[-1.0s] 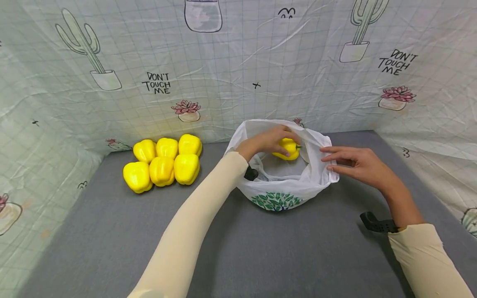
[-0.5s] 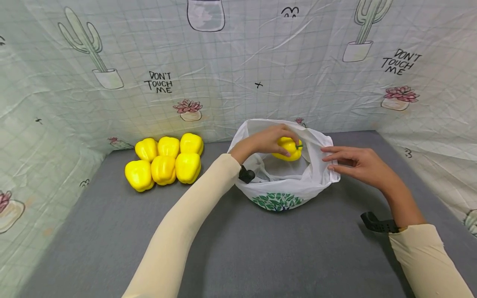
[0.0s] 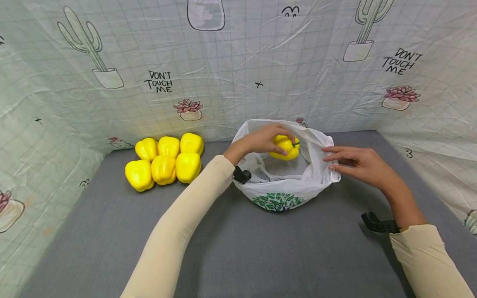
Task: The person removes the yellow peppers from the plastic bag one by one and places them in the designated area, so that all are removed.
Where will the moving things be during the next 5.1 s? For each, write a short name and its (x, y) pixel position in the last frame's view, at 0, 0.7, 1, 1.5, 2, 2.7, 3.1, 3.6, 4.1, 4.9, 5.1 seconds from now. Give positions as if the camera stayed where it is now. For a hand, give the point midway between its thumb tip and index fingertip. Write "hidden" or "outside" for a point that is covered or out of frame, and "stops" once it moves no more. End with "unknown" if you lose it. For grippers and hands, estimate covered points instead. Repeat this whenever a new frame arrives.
yellow bell pepper: (285, 147) (283, 141) (278, 138) (269, 141) (259, 145) (244, 145) (234, 150) (218, 154) (200, 156) (184, 165) (179, 167)
left hand: (289, 148) (287, 141) (280, 137) (269, 136) (260, 136) (245, 142) (235, 148) (219, 151) (201, 152) (183, 163) (177, 165)

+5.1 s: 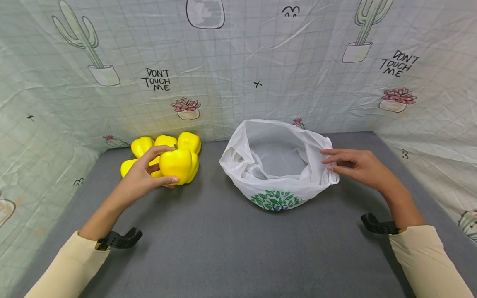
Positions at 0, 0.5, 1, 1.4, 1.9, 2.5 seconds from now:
yellow bell pepper: (176, 166) (160, 173) (145, 180) (135, 185) (128, 191) (123, 203)
left hand: (174, 164) (159, 170) (142, 176) (132, 181) (123, 187) (119, 199)

